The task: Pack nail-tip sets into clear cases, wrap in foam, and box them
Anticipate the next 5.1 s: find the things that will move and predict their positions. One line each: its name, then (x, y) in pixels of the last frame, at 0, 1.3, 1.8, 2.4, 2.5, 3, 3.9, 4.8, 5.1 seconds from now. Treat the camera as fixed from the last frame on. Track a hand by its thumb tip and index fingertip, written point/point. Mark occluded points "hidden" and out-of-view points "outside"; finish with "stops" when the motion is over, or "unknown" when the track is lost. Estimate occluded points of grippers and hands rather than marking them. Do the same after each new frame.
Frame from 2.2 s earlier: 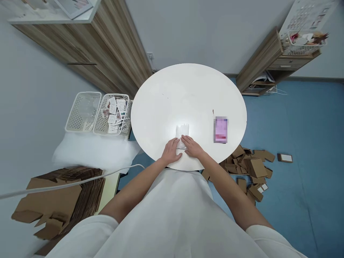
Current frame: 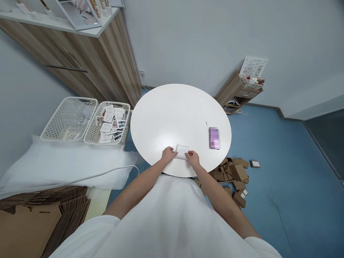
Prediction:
white foam-wrapped nail-tip case: (182, 151) (173, 152) (146, 131) (142, 128) stops
left hand: (177, 153)/(174, 151) (170, 157)/(168, 155) (143, 138)/(140, 133) (139, 136)/(135, 130) (139, 137)/(134, 130) (140, 143)/(134, 136) (134, 184)/(128, 177) (46, 249)/(41, 245) (28, 257)/(40, 249)
right hand: (186, 154)/(187, 152) (179, 155)/(179, 151) (150, 138)/(151, 130) (145, 135)/(149, 126) (147, 135)/(152, 127) (159, 154)/(156, 153) (141, 165)/(136, 167) (78, 221)/(67, 221) (68, 220)/(63, 219)

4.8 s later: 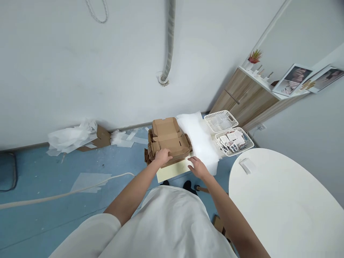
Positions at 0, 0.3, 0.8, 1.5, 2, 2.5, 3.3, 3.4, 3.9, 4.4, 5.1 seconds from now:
brown cardboard mailer box: (168, 138) (168, 138) (169, 137) (174, 135) (202, 146) (262, 200) (268, 224) (269, 223) (272, 226) (280, 229) (277, 224)
left hand: (172, 158)/(171, 153) (171, 153)/(171, 154) (167, 149)/(169, 150) (165, 154)/(157, 145) (196, 154)/(186, 143) (243, 193)/(233, 177) (249, 217)/(247, 199) (247, 213)/(246, 198) (250, 206)/(252, 198) (258, 207)/(258, 202) (260, 225)/(262, 212)
right hand: (190, 166)/(187, 160) (190, 161)/(187, 157) (187, 152)/(185, 148) (197, 138)/(195, 138) (236, 166)/(232, 163) (308, 250)/(299, 245) outside outside outside outside outside

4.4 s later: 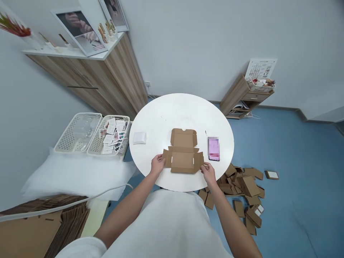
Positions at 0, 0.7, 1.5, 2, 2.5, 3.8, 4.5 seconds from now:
brown cardboard mailer box: (183, 152) (182, 151) (178, 152) (177, 151) (178, 151) (175, 154) (173, 155)
left hand: (164, 159)/(164, 155) (172, 169)/(168, 159) (169, 172)/(172, 175) (167, 172)/(170, 173) (168, 170)/(172, 170) (162, 163)/(163, 159) (163, 168)/(160, 156)
right hand: (202, 166)/(202, 164) (199, 158)/(200, 150) (189, 152)/(187, 147) (188, 161)/(187, 150) (184, 172)/(186, 150) (179, 177)/(180, 154) (178, 177)/(180, 156)

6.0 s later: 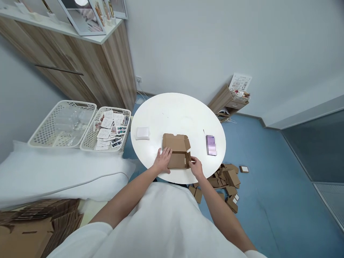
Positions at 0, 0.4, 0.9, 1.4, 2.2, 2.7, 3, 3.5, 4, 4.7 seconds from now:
white foam-wrapped nail-tip case: (142, 133) (142, 133) (142, 133) (142, 133) (142, 133) (142, 133) (142, 133) (143, 133) (156, 137) (186, 148)
brown cardboard mailer box: (176, 151) (176, 151) (177, 151) (180, 148) (184, 142) (186, 139) stops
left hand: (170, 173)/(173, 151) (172, 174)/(173, 151) (166, 162)/(163, 156) (170, 163)/(169, 158) (176, 155)/(172, 152) (167, 150)/(163, 146) (143, 138)/(132, 134) (139, 136)/(135, 133) (153, 140)/(149, 137) (182, 151)/(180, 147)
right hand: (190, 162)/(189, 157) (186, 161)/(187, 158) (187, 163)/(188, 162) (191, 161)/(191, 157) (194, 155)/(193, 152) (193, 147)/(197, 141) (165, 140)/(165, 136) (150, 135)/(151, 133) (162, 142)/(163, 138) (192, 153)/(191, 149)

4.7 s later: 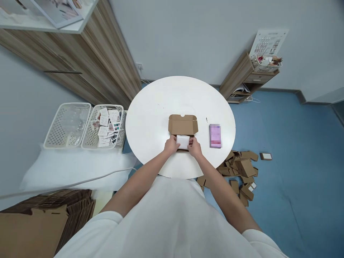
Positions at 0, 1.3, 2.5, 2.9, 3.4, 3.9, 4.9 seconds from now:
brown cardboard mailer box: (183, 131) (181, 138) (181, 136) (180, 143) (180, 144) (179, 147) (181, 148)
left hand: (179, 145)/(176, 140) (171, 150)/(169, 146) (160, 126)/(169, 128) (161, 130)/(170, 131) (168, 143)/(169, 140) (168, 150)/(165, 143) (172, 160)/(170, 148)
right hand: (189, 147)/(189, 143) (198, 141)/(197, 136) (196, 137)/(196, 130) (196, 147)/(193, 135) (200, 145)/(194, 141) (193, 150)/(194, 145) (192, 159)/(191, 149)

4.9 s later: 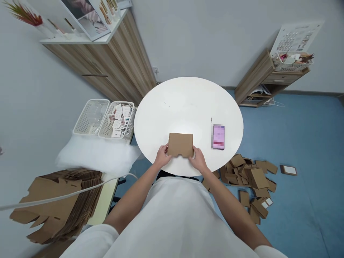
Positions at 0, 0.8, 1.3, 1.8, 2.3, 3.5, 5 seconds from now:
left hand: (171, 155)/(171, 143) (163, 151)/(167, 144) (166, 145)/(167, 140) (164, 146)/(168, 139) (162, 144)/(165, 139) (163, 144)/(167, 138) (168, 153)/(166, 146)
right hand: (191, 157)/(191, 146) (189, 157)/(186, 148) (191, 152)/(189, 145) (189, 150)/(189, 144) (189, 148)/(188, 141) (189, 150)/(188, 142) (187, 161)/(196, 153)

